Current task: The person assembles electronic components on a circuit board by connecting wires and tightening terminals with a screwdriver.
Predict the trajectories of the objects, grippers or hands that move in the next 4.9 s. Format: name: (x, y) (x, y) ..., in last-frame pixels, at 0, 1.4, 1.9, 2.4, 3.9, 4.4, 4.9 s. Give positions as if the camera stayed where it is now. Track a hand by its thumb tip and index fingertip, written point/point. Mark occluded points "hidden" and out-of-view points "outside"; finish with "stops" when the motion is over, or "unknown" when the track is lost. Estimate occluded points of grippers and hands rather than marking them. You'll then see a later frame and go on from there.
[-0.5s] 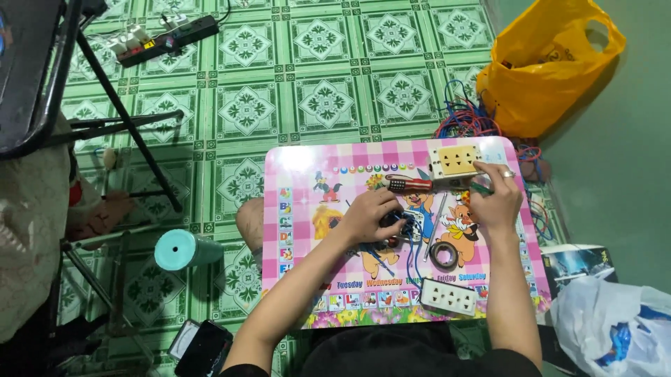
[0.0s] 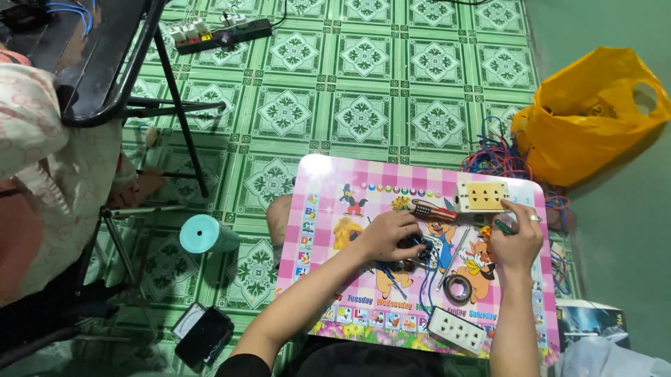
cream socket box with yellow faceplate: (482, 195) (482, 195) (490, 200) (482, 193) (405, 203) (406, 204) (404, 212)
small green screwdriver: (503, 226) (496, 229) (520, 216) (516, 215) (468, 231) (464, 240) (529, 228)
screwdriver with American flag handle: (437, 214) (437, 214) (437, 214) (437, 214) (439, 228) (440, 227) (527, 209)
left hand: (425, 247)/(418, 238) (420, 241)/(428, 232) (420, 237)/(428, 233) (421, 246)/(436, 237) (393, 220)/(397, 186) (391, 220)/(397, 187) (387, 228)/(400, 194)
right hand: (498, 218)/(502, 202) (493, 229)/(501, 201) (511, 216)/(513, 194) (488, 211)/(503, 190) (468, 234)/(457, 223) (458, 229)/(453, 221) (521, 227)/(529, 217)

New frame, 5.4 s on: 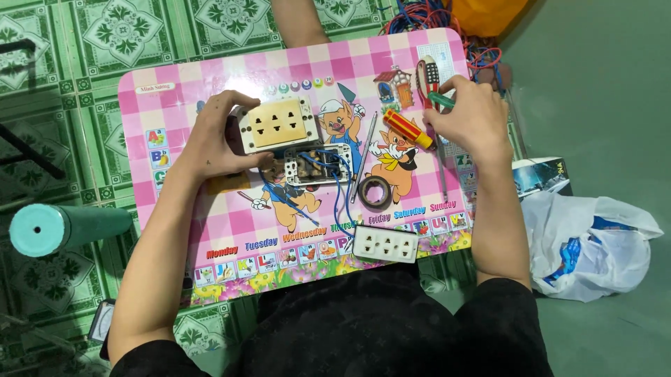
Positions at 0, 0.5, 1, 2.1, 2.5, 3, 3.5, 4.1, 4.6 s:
cream socket box with yellow faceplate: (278, 125) (279, 123) (290, 127) (286, 122) (287, 122) (287, 124) (285, 125) (291, 130) (291, 126)
small green screwdriver: (441, 101) (437, 73) (315, 75) (297, 105) (300, 104) (296, 107) (294, 103) (300, 97) (305, 93)
screwdriver with American flag handle: (431, 88) (409, 96) stops
left hand: (266, 155)/(255, 103) (295, 159)/(284, 100) (311, 142)/(308, 115) (309, 140)/(302, 117) (310, 141)/(302, 118) (310, 141)/(302, 117) (310, 141)/(301, 115) (309, 141)/(298, 115) (307, 143)/(295, 106)
right hand: (432, 113)/(443, 96) (427, 75)/(414, 77) (307, 86)/(311, 68) (303, 93)/(284, 92) (299, 86)/(285, 77) (300, 94)/(284, 85) (294, 94)/(277, 83) (295, 105)/(283, 60) (301, 115)/(295, 100)

